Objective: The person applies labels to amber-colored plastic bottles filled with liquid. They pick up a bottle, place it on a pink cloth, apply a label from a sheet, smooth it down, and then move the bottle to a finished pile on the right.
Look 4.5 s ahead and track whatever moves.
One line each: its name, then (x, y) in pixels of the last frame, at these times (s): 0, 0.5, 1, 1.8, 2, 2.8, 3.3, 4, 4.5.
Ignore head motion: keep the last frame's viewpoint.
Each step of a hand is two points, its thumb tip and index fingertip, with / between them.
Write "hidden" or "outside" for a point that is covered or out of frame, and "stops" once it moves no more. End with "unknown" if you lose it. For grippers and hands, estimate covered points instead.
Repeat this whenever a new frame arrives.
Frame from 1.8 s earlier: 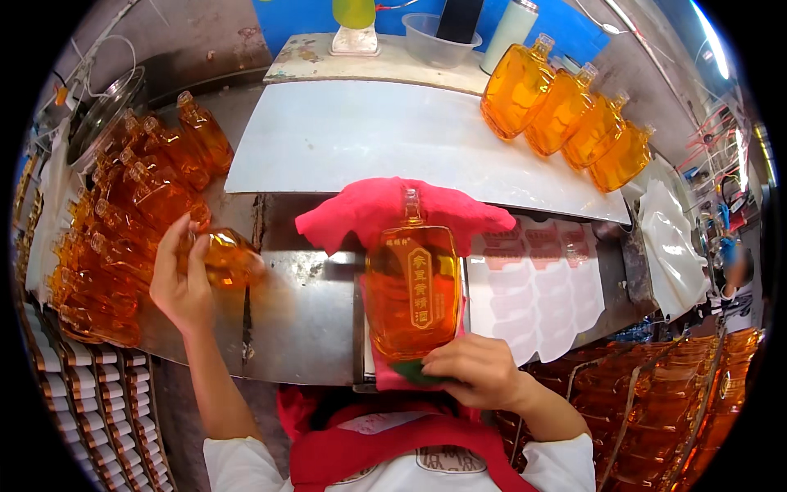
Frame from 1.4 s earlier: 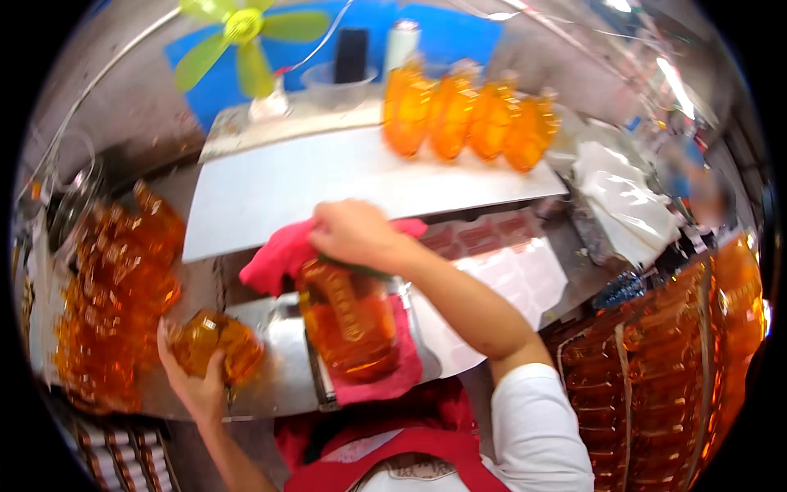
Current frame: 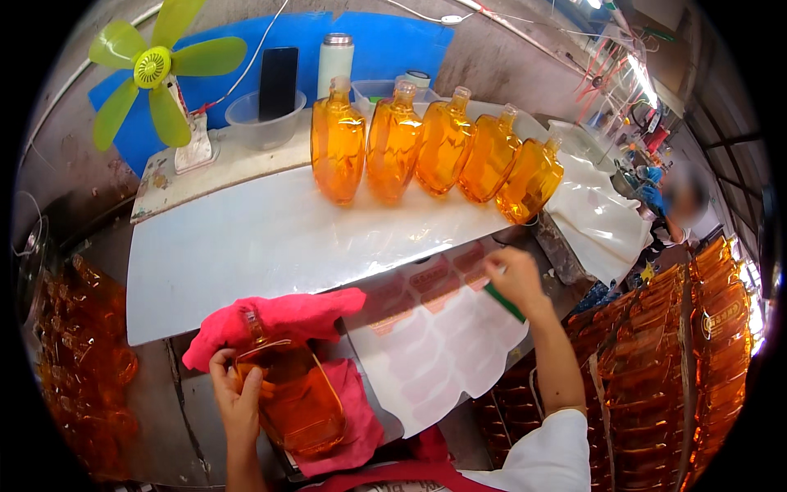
green squeegee card: (503, 301) (494, 355) (478, 418) hidden hidden (358, 421) (359, 424) (376, 378) (262, 342)
gold-lettered label: hidden (461, 364) (442, 374) (300, 386) (301, 385) (297, 384) (296, 385) (298, 385) (290, 390)
left hand: (255, 371)/(235, 350) (253, 360)/(238, 339) (276, 382)/(242, 338) (274, 356)/(252, 339) (271, 357)/(250, 338) (298, 403)/(269, 354) (306, 412)/(274, 360) (309, 410)/(276, 357) (306, 416)/(229, 354)
right hand: (497, 259)/(495, 255) (470, 401)/(462, 377) (443, 390)/(432, 377) (337, 424)/(314, 408) (340, 426)/(331, 410) (314, 395)/(321, 336) (315, 399)/(320, 336) (369, 382)/(373, 343) (263, 340)/(251, 320)

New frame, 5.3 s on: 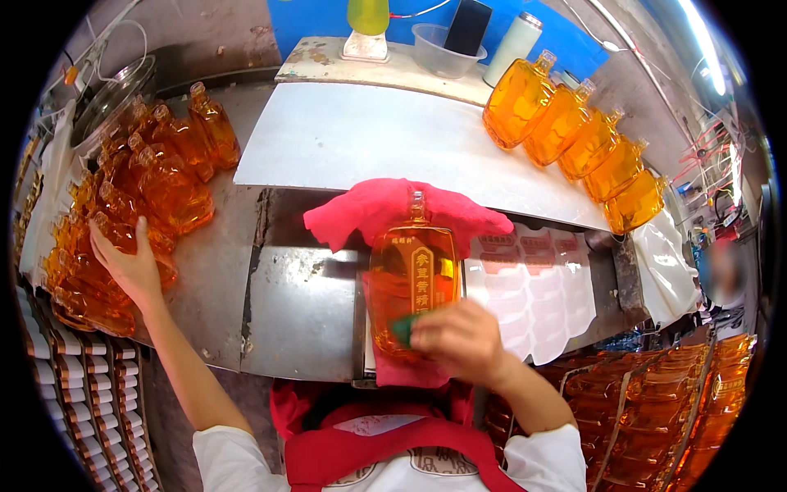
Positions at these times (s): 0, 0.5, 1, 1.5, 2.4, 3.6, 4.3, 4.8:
amber bottle: (416, 287) (409, 290) (454, 318) (492, 98) (481, 91) stops
amber bottle: (135, 252) (159, 275) (250, 310) (255, 299) (392, 291) (407, 288) (411, 289) (411, 293)
green squeegee card: (407, 330) (451, 255) (528, 338) (531, 99) (491, 339) hidden hidden (453, 347)
gold-lettered label: hidden hidden hidden hidden (496, 281) (413, 283) stops
left hand: (132, 217)/(93, 215) (134, 255)/(126, 243) (247, 299)/(209, 263) (261, 317)/(224, 280) (376, 267)/(362, 243) (387, 245)/(378, 221) (399, 253)/(381, 219) (416, 299)/(404, 241)
right hand: (431, 339)/(427, 338) (417, 206)/(421, 192) (507, 290)/(515, 286) (514, 47)/(525, 55) (492, 311)/(488, 282) (451, 308)/(426, 296) (433, 341)/(437, 315) (430, 303)/(449, 254)

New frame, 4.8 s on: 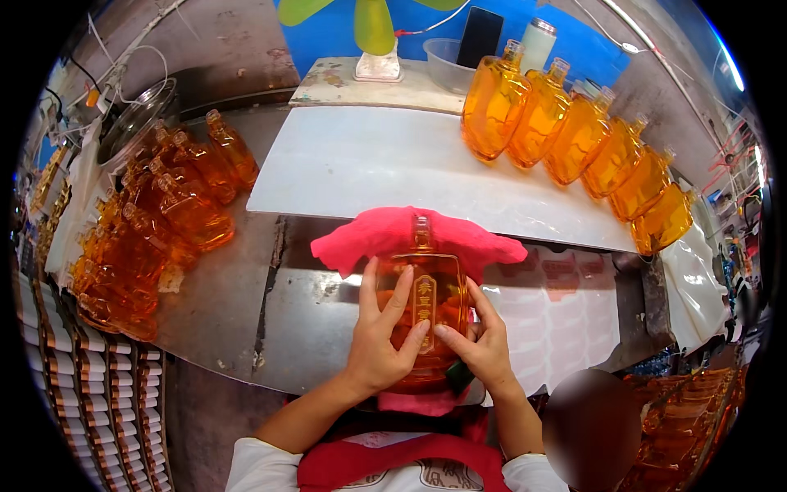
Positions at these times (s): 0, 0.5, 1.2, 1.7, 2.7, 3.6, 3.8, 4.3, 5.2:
amber bottle: (419, 320) (421, 318) (422, 318) (423, 317) (422, 321) (421, 317) (421, 317) (420, 313) (638, 215)
amber bottle: (197, 213) (197, 213) (197, 213) (197, 213) (197, 213) (201, 212) (198, 219) (226, 257) (290, 300)
green squeegee card: (459, 375) (472, 374) (468, 373) (466, 375) (438, 290) (435, 298) (424, 401) (459, 267) (661, 222)
left hand: (423, 326)/(411, 269) (420, 326)/(413, 268) (412, 326)/(409, 269) (424, 338)/(420, 272) (428, 338)/(406, 258) (194, 200)/(162, 172) (175, 194)/(162, 176) (206, 250)/(195, 235) (275, 305)/(246, 266)
right hand: (438, 330)/(463, 280) (449, 321)/(465, 276) (442, 326)/(462, 277) (438, 327)/(459, 279) (443, 293)/(439, 267) (450, 324)/(444, 316) (449, 391)/(440, 385) (421, 225)/(426, 212) (669, 179)/(673, 191)

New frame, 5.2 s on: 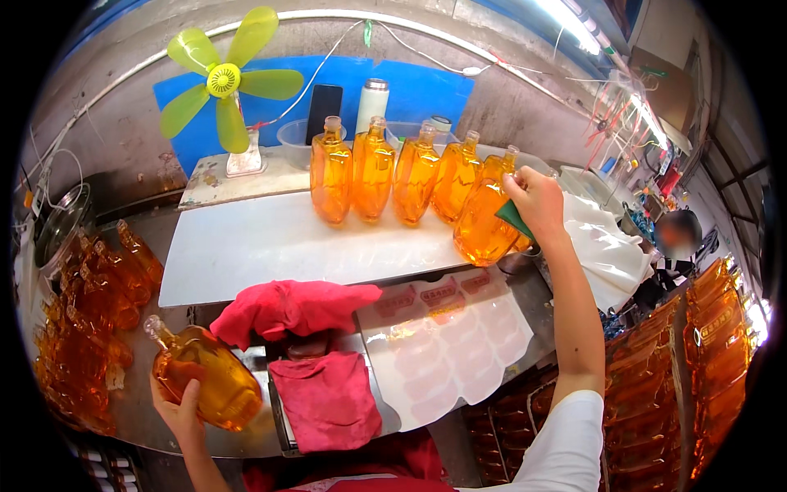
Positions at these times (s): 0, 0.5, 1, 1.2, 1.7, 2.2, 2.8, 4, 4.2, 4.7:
amber bottle: (207, 376) (308, 376) stops
green squeegee card: (513, 218) (466, 340) (463, 407) (460, 435) (437, 418) (402, 388) hidden (362, 417) stops
gold-lettered label: hidden (442, 301) (425, 399) (433, 397) (436, 409) (348, 323) (314, 371) stops
left hand: (194, 381)/(167, 353) (288, 356)/(282, 338) (290, 366)/(259, 322) (295, 367)/(267, 321) (295, 367)/(267, 321) (288, 359)/(273, 324) (303, 344)/(283, 323) (313, 391)/(298, 343) stops
right hand: (507, 177)/(518, 185) (455, 307)/(450, 297) (429, 427)/(425, 414) (441, 404)/(437, 400) (433, 432)/(430, 411) (379, 349)/(359, 332) (343, 405)/(322, 394) (326, 388)/(341, 336) stops

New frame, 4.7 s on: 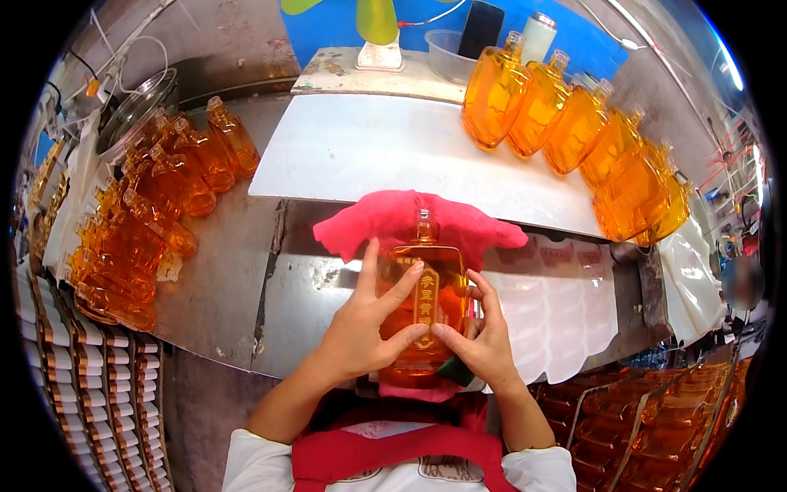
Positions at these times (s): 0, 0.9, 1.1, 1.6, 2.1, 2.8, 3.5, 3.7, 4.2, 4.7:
green squeegee card: (456, 370) (461, 368) (511, 337) (505, 342) (496, 353) (483, 371) (497, 349) (493, 349) (496, 344) (467, 324)
left hand: (421, 330)/(422, 268) (421, 330)/(420, 264) (423, 329)/(421, 261) (423, 334)/(418, 267) (420, 327)/(419, 260) (409, 318)/(411, 260) (415, 339)/(413, 276) (424, 337)/(419, 274) (427, 336)/(418, 271) (433, 335)/(422, 270)
right hand: (436, 330)/(470, 275) (444, 319)/(461, 279) (530, 282)/(497, 290) (508, 333)/(507, 299) (499, 324)/(497, 306) (472, 327)/(472, 308) (504, 323)/(494, 310) (496, 323)/(489, 314) (498, 324)/(492, 310) (469, 335)/(484, 300)

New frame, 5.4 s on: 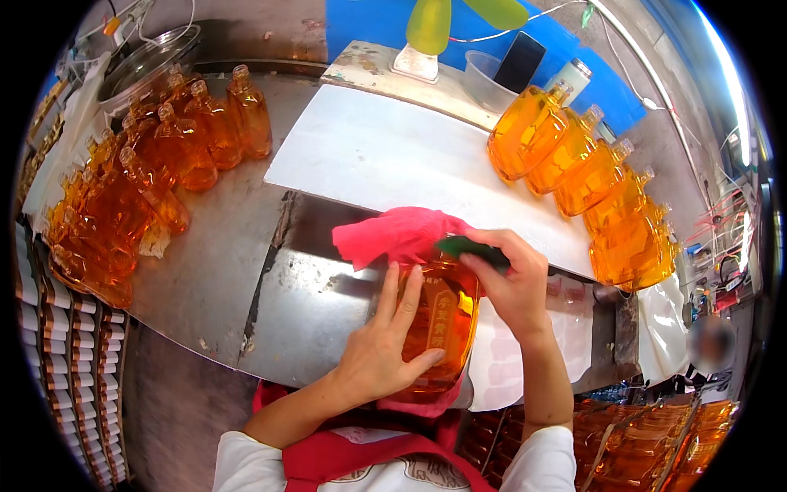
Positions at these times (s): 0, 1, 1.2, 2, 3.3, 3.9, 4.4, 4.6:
amber bottle: (433, 325) (433, 329) (430, 328) (614, 246) (606, 233) stops
amber bottle: (156, 194) (151, 200) (157, 201) (269, 309) (418, 310) (426, 322) stops
green squeegee card: (469, 251) (472, 298) (467, 288) (641, 256) hidden hidden hidden hidden
gold-lettered label: hidden hidden hidden hidden (502, 385) (437, 318) stops
left hand: (439, 356)/(415, 271) (132, 162)/(120, 150) (138, 172)/(131, 157) (253, 330)/(227, 259) (407, 299)/(391, 248) (417, 286)/(406, 247) (430, 279)/(413, 252) (430, 286)/(412, 245)
right hand: (467, 267)/(470, 245) (468, 284)/(471, 268) (449, 247)/(456, 244) (650, 212)/(654, 229) (496, 410)/(504, 389) (459, 347)/(441, 325) (436, 369)/(437, 337) (441, 376)/(453, 351)

